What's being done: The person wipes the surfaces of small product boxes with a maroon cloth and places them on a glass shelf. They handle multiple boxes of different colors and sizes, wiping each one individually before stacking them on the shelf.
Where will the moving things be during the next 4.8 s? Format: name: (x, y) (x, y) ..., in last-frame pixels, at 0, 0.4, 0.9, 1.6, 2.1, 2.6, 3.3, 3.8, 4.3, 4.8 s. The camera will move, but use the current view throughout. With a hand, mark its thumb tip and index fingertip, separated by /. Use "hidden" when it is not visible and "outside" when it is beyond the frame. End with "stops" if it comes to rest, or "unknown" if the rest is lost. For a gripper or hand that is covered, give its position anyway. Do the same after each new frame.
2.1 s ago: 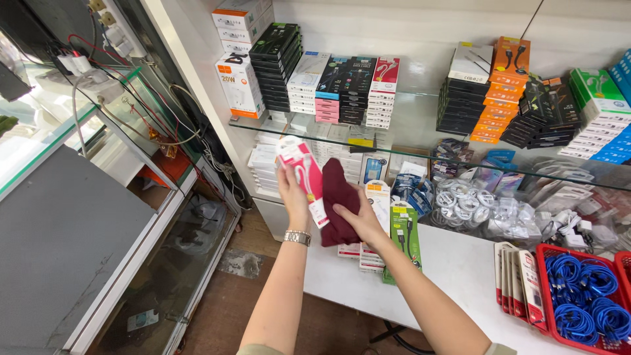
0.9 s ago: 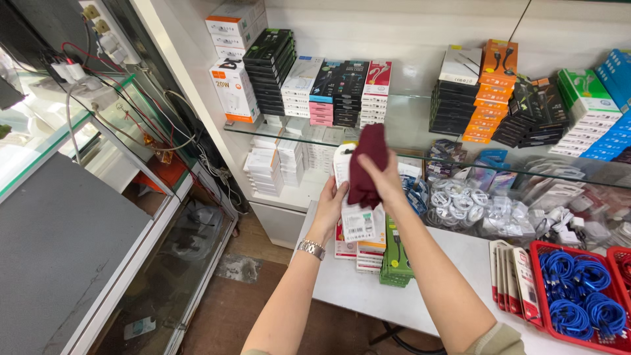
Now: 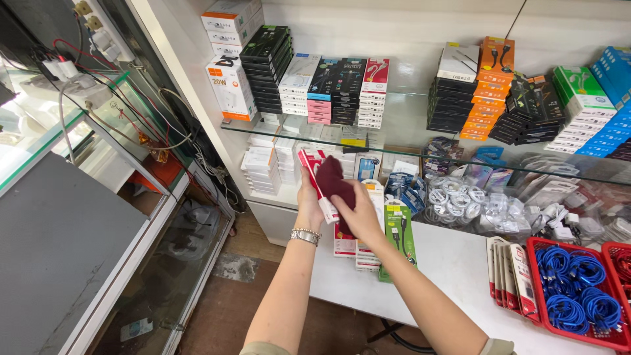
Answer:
maroon cloth: (335, 185) (352, 160) (363, 176) (376, 227) (376, 227) (376, 227) (376, 227) (376, 227) (377, 211) (387, 211)
red and white cable box: (317, 183) (341, 203) (340, 189) (343, 183) (365, 83) (369, 56) (371, 56) (373, 66) stops
red and white cable box: (344, 240) (344, 240) (344, 240) (344, 240) (344, 240) (344, 240) (344, 240) (344, 240) (337, 228) (338, 224)
left hand: (302, 170)/(321, 167) (327, 178)/(344, 182) (346, 197)/(346, 179) (335, 166)/(320, 156) (350, 107)/(349, 96) (361, 99)/(360, 82) (361, 99)/(361, 76) (346, 157)/(348, 148) (333, 206)/(322, 203) (343, 230)/(332, 231)
right hand: (340, 194)/(349, 178) (351, 168)/(362, 149) (361, 164)/(368, 156) (360, 189)/(358, 180) (371, 109)/(379, 95) (366, 100)/(377, 82) (370, 98)/(382, 79) (363, 166)/(368, 152) (380, 210)/(379, 184) (390, 208)/(395, 187)

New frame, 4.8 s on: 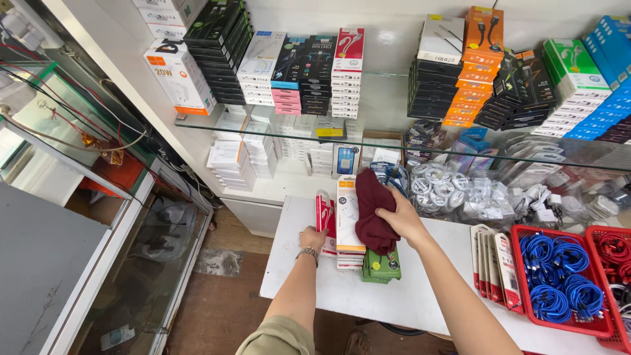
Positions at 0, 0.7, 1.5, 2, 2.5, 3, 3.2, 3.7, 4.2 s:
maroon cloth: (375, 211) (333, 174) (357, 171) (318, 180) (306, 191) (309, 221) (301, 203) (317, 174) (333, 171)
red and white cable box: (324, 219) (319, 204) (311, 198) (302, 189) (293, 180) (292, 182) (279, 181) (301, 206) (307, 219)
left hand: (329, 228)/(318, 229) (307, 202)/(311, 195) (310, 208)/(307, 194) (307, 212)/(300, 193) (287, 185)/(284, 167) (280, 180)/(284, 167) (276, 179)/(298, 172) (276, 192)/(300, 184) (293, 203)/(312, 201)
right hand: (377, 211)/(382, 186) (333, 173)/(346, 151) (356, 165)/(360, 154) (328, 174)/(336, 153) (296, 201)/(305, 178) (301, 205)/(305, 190) (296, 214)/(303, 184) (316, 172)/(325, 150) (323, 158)/(332, 145)

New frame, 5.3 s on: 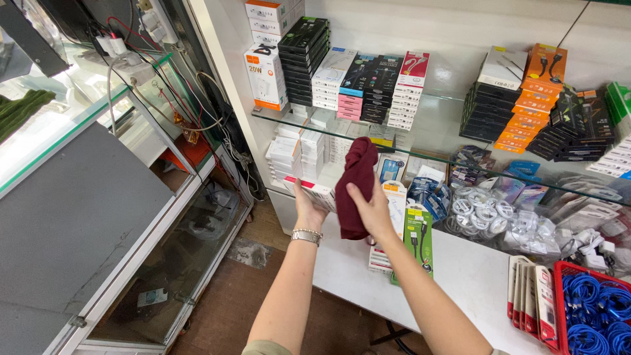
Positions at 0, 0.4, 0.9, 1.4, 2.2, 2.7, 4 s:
maroon cloth: (356, 185) (356, 196) (375, 169) (357, 181) (348, 254) stops
red and white cable box: (315, 191) (312, 193) (337, 203) (330, 201) (380, 136) (407, 69) (413, 67)
left hand: (298, 178)/(315, 173) (297, 181)/(313, 174) (348, 205)/(346, 183) (336, 201)/(334, 184) (366, 153)/(361, 140) (391, 82)/(387, 73) (378, 125)/(381, 119)
right hand: (345, 188)/(355, 170) (348, 198)/(353, 184) (381, 152)/(373, 151) (357, 173)/(365, 164) (384, 161)/(393, 141) (411, 87)/(420, 79) (427, 128)/(437, 121)

